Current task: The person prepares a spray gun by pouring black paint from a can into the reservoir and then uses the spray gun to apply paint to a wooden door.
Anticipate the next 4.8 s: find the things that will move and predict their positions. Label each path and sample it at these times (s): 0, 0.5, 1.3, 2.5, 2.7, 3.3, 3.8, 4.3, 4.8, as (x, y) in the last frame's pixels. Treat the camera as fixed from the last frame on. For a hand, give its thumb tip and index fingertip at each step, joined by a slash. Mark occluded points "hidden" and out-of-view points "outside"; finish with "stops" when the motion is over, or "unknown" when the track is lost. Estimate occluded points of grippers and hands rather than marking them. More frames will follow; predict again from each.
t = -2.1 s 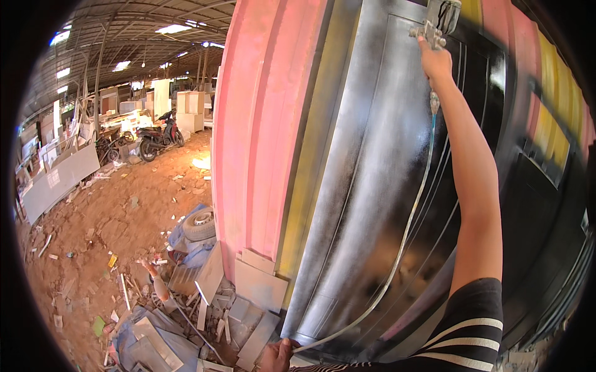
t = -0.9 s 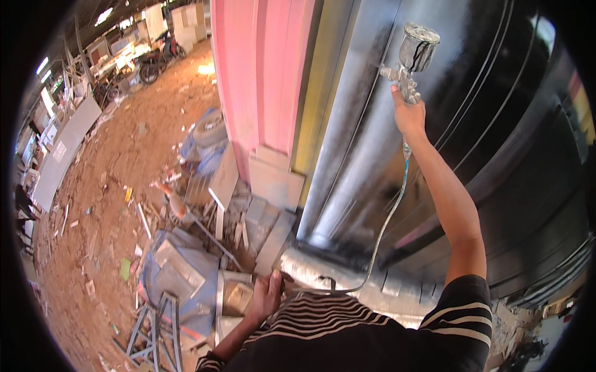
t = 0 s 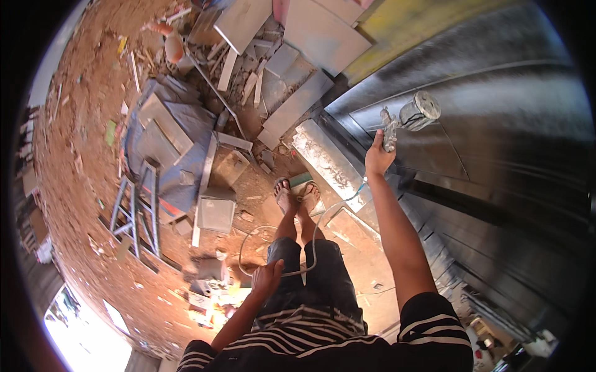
metal spray gun with paint cup: (402, 119) (354, 125) (384, 137) hidden hidden hidden hidden (481, 168) (395, 154)
thin air hose: (315, 232) (298, 220) (305, 214) (556, 251) (580, 251) (575, 251) (450, 266) (366, 279) (337, 264)
left hand: (281, 261)/(280, 268) (291, 251)/(288, 260) (285, 247)/(280, 254) (337, 264)/(342, 260) (343, 282)/(347, 275) (355, 272)/(358, 267) (297, 260)/(297, 257) (260, 268)/(262, 268) (275, 271)/(272, 277)
right hand: (380, 130)/(383, 132) (338, 132)/(342, 134) (364, 143)/(360, 149) unknown

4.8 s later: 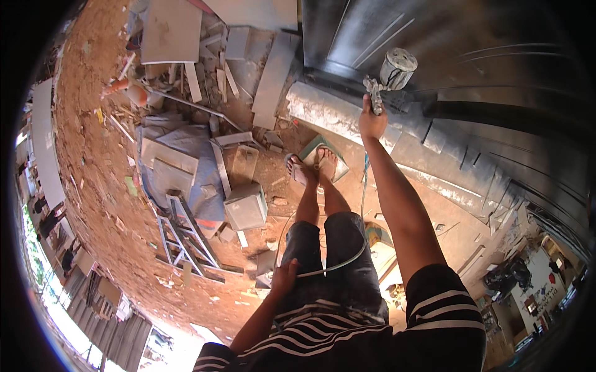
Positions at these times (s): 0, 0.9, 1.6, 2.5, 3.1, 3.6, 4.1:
metal spray gun with paint cup: (385, 82) (417, 92) hidden hidden hidden hidden (547, 177)
thin air hose: (364, 232) (368, 234) (259, 271) (274, 286) (339, 339) (406, 180) (377, 219)
left hand: (294, 260)/(297, 265) (305, 248)/(302, 251) (214, 286)/(262, 238) (163, 296)/(180, 273) (312, 314)/(360, 306) (297, 201)/(300, 190) (220, 208)/(219, 201)
right hand: (367, 96)/(371, 102) (385, 113)/(387, 105) unknown

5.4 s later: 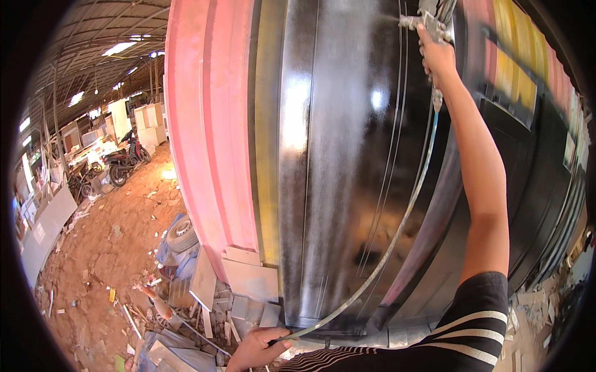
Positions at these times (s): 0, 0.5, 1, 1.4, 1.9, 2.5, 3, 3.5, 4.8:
metal spray gun with paint cup: (433, 22) outside (422, 104) (388, 225) (357, 295) (371, 279) (424, 153) (463, 26) (391, 224)
thin air hose: (396, 242) (397, 208) (412, 283) (373, 338) (343, 352) (359, 346) (407, 299) (438, 242) (378, 328)
left hand: (290, 342)/(293, 336) (309, 331)/(312, 327) (310, 351)/(311, 347) (313, 371)/(313, 370) outside outside (314, 360)/(316, 358) (333, 357)/(336, 353) (322, 362)/(324, 363)
right hand: (417, 28)/(422, 46) outside/(413, 5) (413, 121)/(418, 136) (379, 243)/(382, 245) (348, 304)/(352, 308) (363, 291)/(368, 295) (416, 172)/(418, 184) (450, 35)/(453, 54) (384, 244)/(387, 247)

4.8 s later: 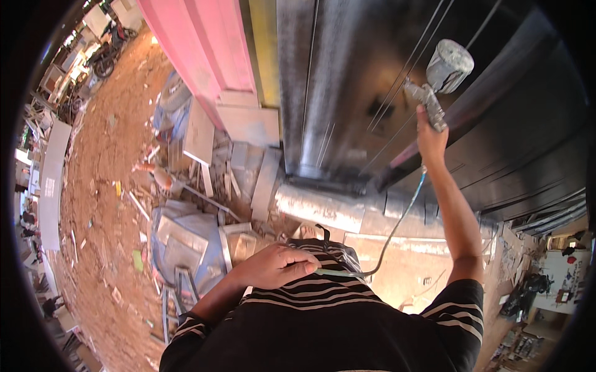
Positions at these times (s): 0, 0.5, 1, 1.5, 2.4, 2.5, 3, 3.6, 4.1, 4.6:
metal spray gun with paint cup: (436, 86) (370, 161) (346, 185) (342, 179) (472, 17) outside hidden hidden (432, 26) (355, 143)
thin air hose: (393, 232) (336, 230) (319, 240) (317, 236) (406, 197) (423, 195) (509, 139) (496, 140) (391, 228) (323, 229)
left hand: (315, 269)/(317, 266) (303, 258)/(301, 264) (303, 263)/(303, 269) (301, 260)/(301, 264) (301, 246)/(307, 243) (303, 249)/(309, 245) (304, 276)/(316, 259) (297, 273)/(310, 257) (279, 265)/(289, 260) (282, 259)/(289, 260)
right hand: (421, 108)/(422, 113) (358, 173)/(361, 178) (336, 192)/(339, 198) (334, 185)/(336, 188) (453, 41)/(450, 53) (479, 10)/(478, 27) unknown

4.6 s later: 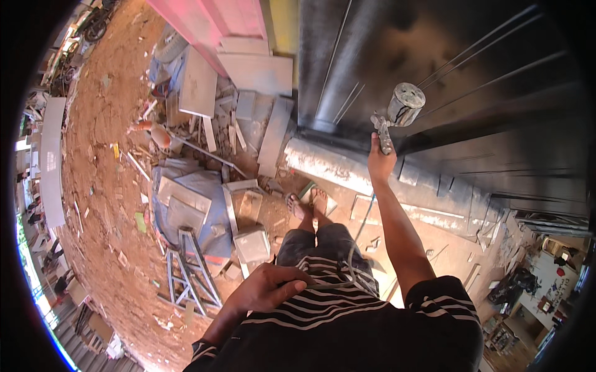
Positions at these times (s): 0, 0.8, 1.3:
metal spray gun with paint cup: (393, 116) (338, 140) (344, 133)
thin air hose: (354, 246) (311, 213) (310, 212)
left hand: (304, 285)/(310, 281) (300, 246)/(301, 250) (297, 250)/(299, 248)
right hand: (377, 134)/(381, 138) (326, 146)/(329, 152) (332, 138)/(334, 140)

